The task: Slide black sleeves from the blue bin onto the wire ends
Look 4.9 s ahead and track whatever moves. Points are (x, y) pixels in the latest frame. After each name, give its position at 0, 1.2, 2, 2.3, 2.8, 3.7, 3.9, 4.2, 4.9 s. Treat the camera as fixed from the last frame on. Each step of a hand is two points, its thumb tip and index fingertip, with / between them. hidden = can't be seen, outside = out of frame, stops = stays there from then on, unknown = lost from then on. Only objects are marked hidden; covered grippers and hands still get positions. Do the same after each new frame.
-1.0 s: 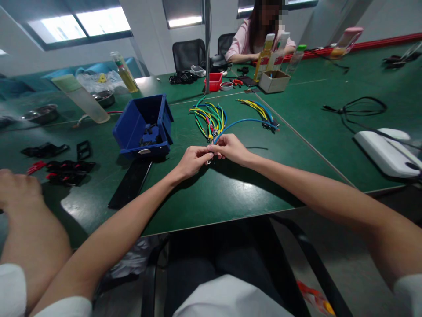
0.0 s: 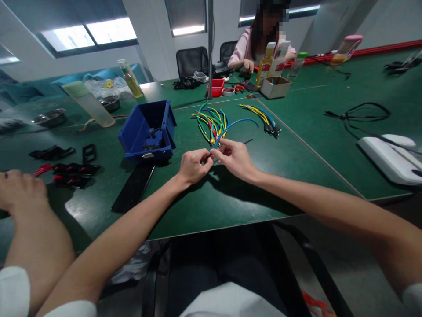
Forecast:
blue wire with black sleeve: (233, 123) (220, 127) (229, 104) (240, 105) (256, 109) (258, 106) (263, 106) (265, 105) (269, 106)
left hand: (212, 158)/(207, 164) (215, 159)/(208, 167) (193, 142)/(194, 143) (161, 134)/(165, 131) (160, 142)/(164, 142) (162, 144)/(163, 143) (161, 144)/(162, 143) (160, 143)/(162, 143) (163, 144)/(162, 139)
right hand: (210, 152)/(214, 154) (213, 153)/(215, 155) (227, 135)/(224, 129) (235, 131)/(235, 122) (249, 129)/(248, 123) (261, 123)/(261, 115) (266, 122)/(266, 114) (271, 121)/(270, 114) (275, 122)/(274, 114)

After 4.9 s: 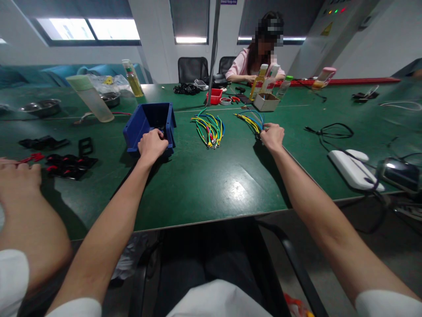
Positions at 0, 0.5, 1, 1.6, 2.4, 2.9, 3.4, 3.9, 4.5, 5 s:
black sleeve: hidden hidden hidden hidden (162, 132) (155, 125) (156, 127) (182, 134) (193, 143) (196, 147)
left hand: (164, 143)/(163, 138) (164, 143)/(163, 138) (164, 142)/(163, 138) (164, 143)/(164, 139) (163, 139)/(162, 137) (157, 129)/(154, 126) (154, 129)/(157, 123) (181, 139)/(182, 134) (193, 147)/(194, 143) (197, 151)/(198, 147)
right hand: (265, 132)/(264, 125) (265, 134)/(265, 128) (263, 135)/(264, 131) (262, 148)/(261, 135) (257, 138)/(263, 130) (242, 136)/(243, 136) (221, 135)/(225, 135) (220, 133)/(225, 139) (220, 140)/(224, 141) (225, 140)/(229, 138)

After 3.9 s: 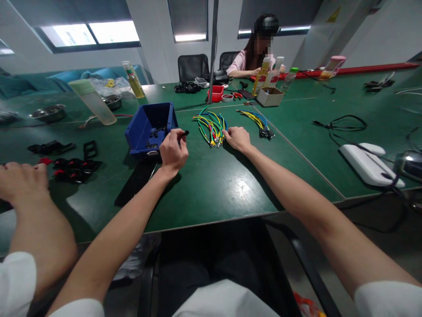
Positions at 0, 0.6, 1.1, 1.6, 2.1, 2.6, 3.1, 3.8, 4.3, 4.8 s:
yellow-green wire: hidden (220, 124) (222, 123) (224, 123) (229, 115) (222, 119) (239, 115) (234, 114) (237, 123) (250, 107)
black sleeve: (184, 134) (196, 143) (199, 146) (197, 148) (196, 145) (194, 146) (196, 147) (196, 149) hidden hidden
left hand: (183, 139)/(184, 134) (195, 147)/(196, 143) (200, 151)/(201, 146) (196, 151)/(199, 149) (195, 148)/(198, 145) (197, 145)/(199, 148) (198, 147)/(199, 148) (202, 150)/(201, 148) (202, 153)/(203, 153) (205, 152)/(205, 152)
right hand: (223, 131)/(228, 137) (223, 138)/(227, 139) (228, 138)/(232, 136) (232, 136)/(233, 140) (232, 134)/(232, 141) (232, 133)/(233, 141) (230, 131)/(233, 138) (224, 138)/(227, 141) (224, 139)/(225, 141) (225, 134)/(228, 134)

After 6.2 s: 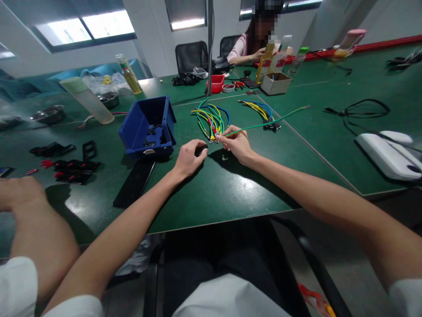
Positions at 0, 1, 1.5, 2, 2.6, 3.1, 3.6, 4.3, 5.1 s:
yellow-green wire: (263, 124) (260, 127) (260, 127) (259, 128) (258, 129) (255, 131) (249, 132) (250, 136) (251, 142)
right hand: (215, 136)/(223, 138) (214, 137)/(223, 139) (214, 137)/(223, 138) (213, 140)/(221, 140) (212, 142)/(219, 142) (212, 143)/(218, 143) (213, 142)/(215, 144) (212, 143)/(213, 145) (210, 148)/(213, 148)

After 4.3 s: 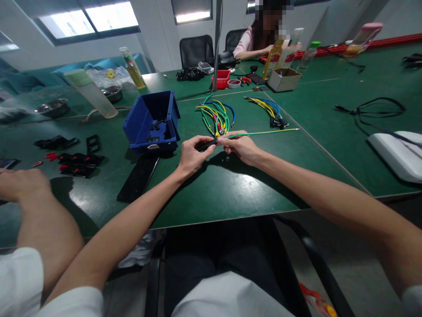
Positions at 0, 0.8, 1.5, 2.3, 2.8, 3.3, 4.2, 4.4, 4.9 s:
right hand: (218, 140)/(218, 142) (216, 145)/(219, 145) (219, 138)/(224, 141) (223, 133)/(228, 135) (222, 134)/(227, 136) (220, 136)/(225, 138) stops

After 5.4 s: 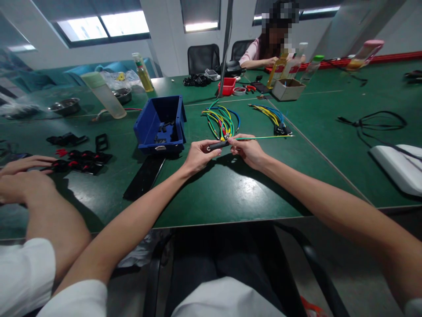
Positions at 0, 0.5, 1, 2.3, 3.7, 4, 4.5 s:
yellow-green wire: (255, 137) (256, 137) (256, 136) (255, 123) (251, 120) (249, 120) (241, 123)
black sleeve: (219, 145) (219, 145) (219, 146) (220, 142) (227, 146) (228, 149) (230, 155)
left hand: (223, 153)/(222, 143) (223, 153)/(222, 144) (223, 153)/(223, 144) (218, 146)/(216, 148) (223, 151)/(225, 151) (223, 148)/(224, 156) (230, 156)/(227, 161)
right hand: (228, 140)/(229, 141) (228, 140)/(231, 141) (227, 140)/(230, 141) (228, 138)/(228, 139) (231, 138)/(231, 134) (229, 141)/(229, 135) (226, 149)/(224, 140)

